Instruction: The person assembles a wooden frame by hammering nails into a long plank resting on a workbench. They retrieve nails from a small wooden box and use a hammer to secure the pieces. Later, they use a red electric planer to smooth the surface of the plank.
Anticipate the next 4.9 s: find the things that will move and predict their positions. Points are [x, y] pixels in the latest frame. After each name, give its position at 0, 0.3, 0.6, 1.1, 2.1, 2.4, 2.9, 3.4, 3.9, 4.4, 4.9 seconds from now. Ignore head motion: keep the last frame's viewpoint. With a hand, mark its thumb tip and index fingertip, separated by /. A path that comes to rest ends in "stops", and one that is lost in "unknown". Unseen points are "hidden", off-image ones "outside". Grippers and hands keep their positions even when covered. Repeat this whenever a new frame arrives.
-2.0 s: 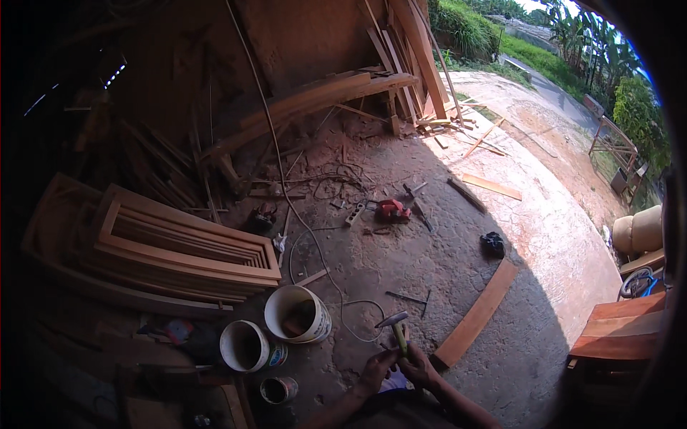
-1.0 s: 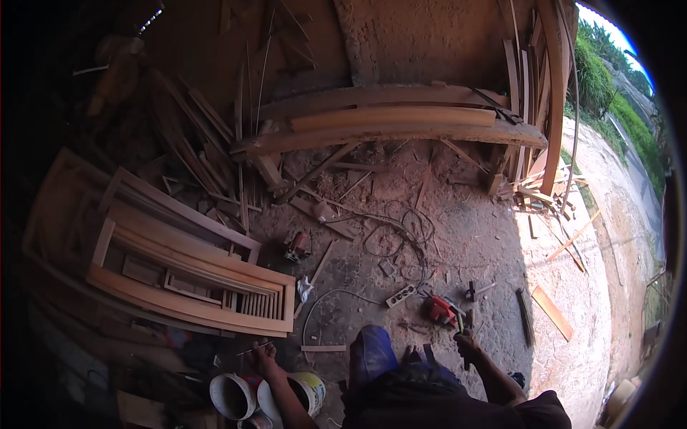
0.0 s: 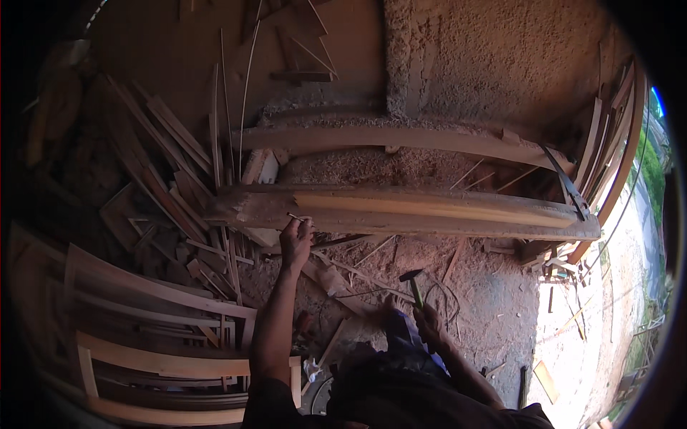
hammer with green handle: [416, 294] [404, 245] [394, 228] [364, 200] [337, 184] [343, 182] [333, 173] [336, 175] [351, 180] [334, 175] [338, 164]
large metal nail: [296, 218] [318, 187] [326, 186] [331, 192] [336, 192] [337, 191] [335, 196] [333, 191] stops
left hand: [306, 220]/[310, 219] [324, 191]/[325, 190] [330, 193]/[330, 193] [331, 197]/[332, 195] [337, 198]/[338, 194] [335, 199]/[337, 195] [334, 199]/[336, 195] [336, 202]/[337, 199] [332, 198]/[332, 195] stops
right hand: [415, 313]/[416, 313] [406, 262]/[406, 260] [393, 246]/[394, 246] [366, 225]/[370, 202] [354, 206]/[346, 178] [353, 205]/[347, 177] [349, 199]/[337, 169] [355, 199]/[353, 167] [357, 207]/[356, 176] [352, 199]/[339, 167] [348, 195]/[342, 162]

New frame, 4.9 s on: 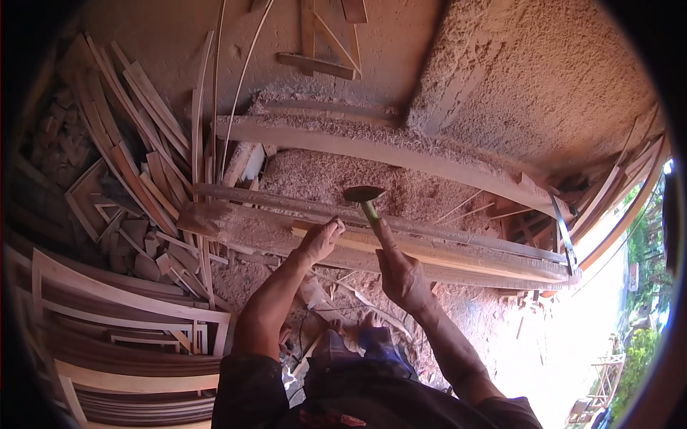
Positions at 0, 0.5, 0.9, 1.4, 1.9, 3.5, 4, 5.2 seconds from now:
hammer with green handle: [375, 220] [363, 223] [371, 227] [369, 233] [368, 224] [434, 241] [488, 251] [513, 277]
large metal nail: [339, 222] [343, 224] [341, 222] [345, 220] [340, 221] [340, 221] hidden [473, 252]
left hand: [340, 234]/[341, 228] [339, 233]/[341, 228] [340, 230]/[341, 226] [343, 232]/[345, 226] [342, 232]/[344, 227] [341, 227]/[341, 226] [274, 199]/[279, 199] [475, 256]/[472, 255]
right hand: [379, 261]/[384, 223] [385, 260]/[384, 229] [379, 259]/[382, 222] [380, 260]/[378, 228] [380, 255]/[384, 220] [435, 269]/[440, 245] [482, 267]/[478, 252] [504, 301]/[522, 281]

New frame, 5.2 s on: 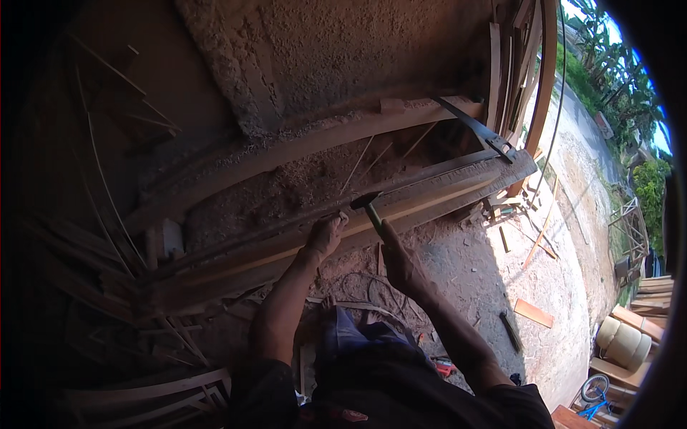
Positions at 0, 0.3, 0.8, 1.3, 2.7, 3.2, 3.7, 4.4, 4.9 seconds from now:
hammer with green handle: [377, 221] [370, 224] [511, 285] [370, 221] [516, 205] [379, 217] [408, 212] [403, 190] [402, 195]
long light wooden plank: [363, 224] [363, 224] [363, 224] [363, 224] [363, 224] [363, 224] [363, 224] [363, 224] [352, 237]
large metal nail: [342, 214] [345, 214] [355, 214] [345, 214] [344, 216] [349, 218] [338, 222] [319, 202] [302, 184]
left hand: [345, 218]/[344, 218] [346, 220]/[344, 218] [352, 221]/[352, 216] [348, 219]/[347, 216] [342, 226]/[341, 224] [344, 222]/[345, 221] [342, 224]/[344, 218] [352, 222]/[348, 221] [319, 187]/[324, 194]
right hand: [384, 252]/[390, 220] [384, 259]/[382, 223] [415, 263]/[421, 250] [381, 256]/[380, 219] [412, 247]/[418, 212] [389, 252]/[388, 215] [409, 259]/[417, 224] [404, 216]/[401, 197] [399, 223]/[401, 213]

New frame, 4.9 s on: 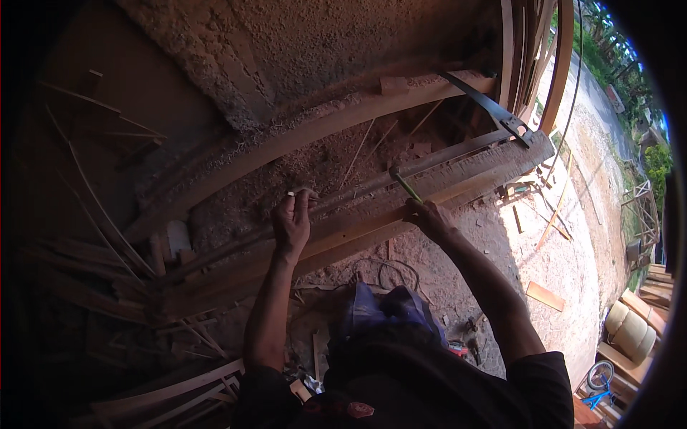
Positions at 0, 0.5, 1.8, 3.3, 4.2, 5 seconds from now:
hammer with green handle: [409, 190] [434, 180] [533, 173] [533, 170] [536, 171] [643, 245]
long light wooden plank: [360, 226] [424, 204] [504, 190] stops
large metal nail: [294, 194] [392, 201] [479, 164] [484, 165] [482, 161] [491, 163]
left hand: [313, 198]/[320, 202] [409, 198]/[411, 197] [484, 169]/[482, 165] [485, 171]/[483, 165] stops
right hand: [406, 221]/[408, 210] [440, 206]/[434, 187] [538, 205]/[542, 175] [538, 199]/[539, 169] [541, 199]/[544, 171] [585, 202]/[589, 183]

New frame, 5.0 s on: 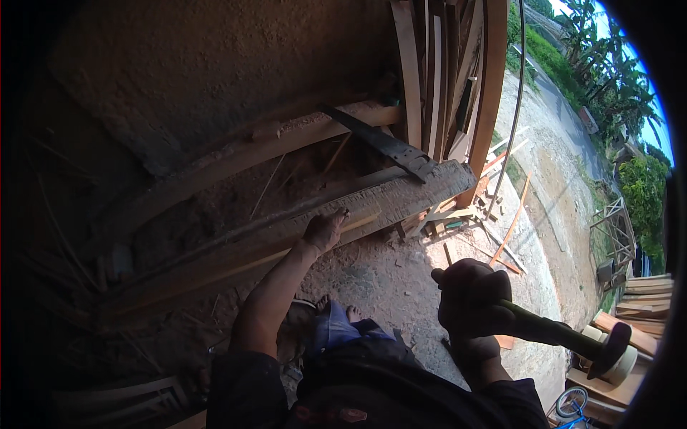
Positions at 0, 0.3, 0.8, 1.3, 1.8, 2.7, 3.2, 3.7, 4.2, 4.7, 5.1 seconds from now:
hammer with green handle: [547, 331] [380, 208] [365, 224] [549, 274] [365, 196] [334, 203] [328, 218] [334, 205] [371, 195] [383, 194] [354, 271]
long light wooden plank: [279, 254] [279, 254] [279, 254] [279, 254] [278, 253] [211, 274] [242, 275] [242, 279] [242, 273] [224, 272] [224, 272]
large metal nail: [346, 211] [329, 209] [333, 213] [337, 217] hidden hidden hidden hidden [293, 286] hidden hidden
left hand: [342, 219]/[339, 217] [333, 217]/[332, 214] [341, 222]/[340, 217] [339, 220]/[336, 217] [348, 217]/[345, 212] [247, 174]/[260, 180] [305, 257]/[298, 274] [308, 273]/[316, 268] [292, 267]/[289, 269] [330, 284]/[324, 282] [351, 279]/[345, 274]
right hand: [424, 266]/[427, 240] [391, 249]/[390, 210] [379, 258]/[378, 225] [423, 261]/[430, 237] [375, 226]/[363, 206] [358, 229]/[346, 214] [347, 233]/[334, 229] [351, 209]/[341, 214] [389, 198]/[383, 200] [390, 207]/[383, 198] [368, 271]/[365, 269]

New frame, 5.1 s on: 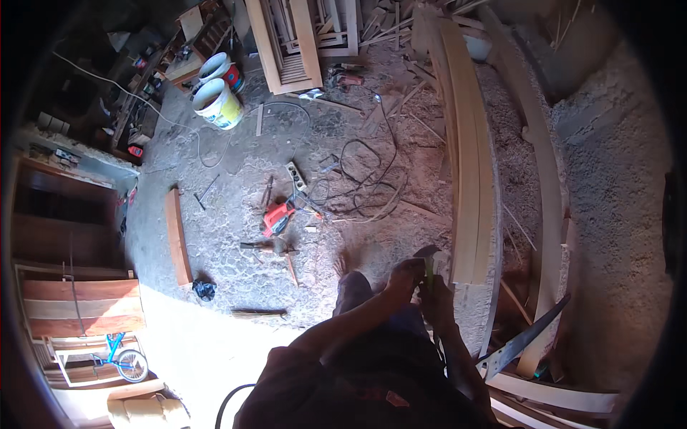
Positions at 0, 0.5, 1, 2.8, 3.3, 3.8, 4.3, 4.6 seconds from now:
hammer with green handle: [429, 272] [356, 253] [348, 259] hidden hidden hidden hidden hidden
long light wooden plank: [470, 156] [470, 156] hidden [467, 125] [470, 140] [495, 97] [470, 53] [469, 49]
left hand: [420, 266]/[426, 263] [305, 287]/[309, 278] [306, 341]/[307, 337] [381, 265]/[383, 258] [455, 253]/[448, 261] [504, 115]/[517, 128] [494, 49]/[501, 46] [497, 41]/[504, 42]
right hand: [422, 285]/[425, 284] [355, 269]/[359, 262] [342, 263]/[344, 261] [447, 259]/[479, 237] [453, 287]/[477, 265] [576, 176]/[575, 152] [604, 107]/[590, 80] [610, 102]/[593, 76]

